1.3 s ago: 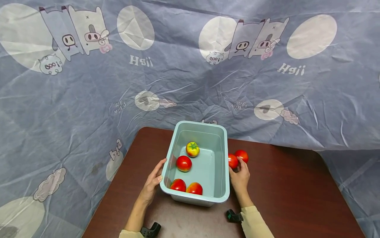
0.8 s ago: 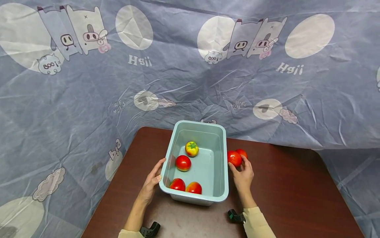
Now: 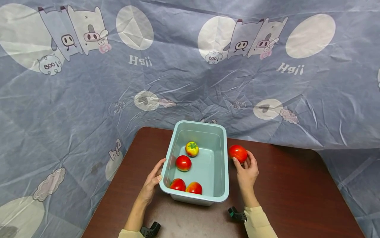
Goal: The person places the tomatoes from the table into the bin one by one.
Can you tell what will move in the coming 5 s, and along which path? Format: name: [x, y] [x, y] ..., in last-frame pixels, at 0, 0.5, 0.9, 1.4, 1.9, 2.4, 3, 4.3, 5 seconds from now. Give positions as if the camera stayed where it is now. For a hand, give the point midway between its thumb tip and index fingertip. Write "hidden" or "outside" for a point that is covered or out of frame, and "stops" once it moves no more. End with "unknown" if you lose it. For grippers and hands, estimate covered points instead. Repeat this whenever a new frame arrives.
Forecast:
red tomato: [238, 153] [237, 151] [235, 150] [230, 152] [216, 159] [205, 161] stops
right hand: [245, 155] [245, 153] [243, 152] [239, 154] [234, 155] [240, 154] [245, 154] stops

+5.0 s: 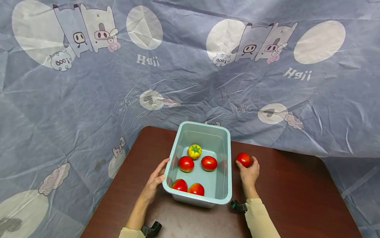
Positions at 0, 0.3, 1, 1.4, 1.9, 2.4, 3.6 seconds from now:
red tomato: [244, 160] [244, 160] [245, 160] [250, 161] [252, 158] [251, 153] [240, 151]
right hand: [250, 160] [250, 160] [251, 160] [256, 161] [258, 158] [257, 153] [246, 153]

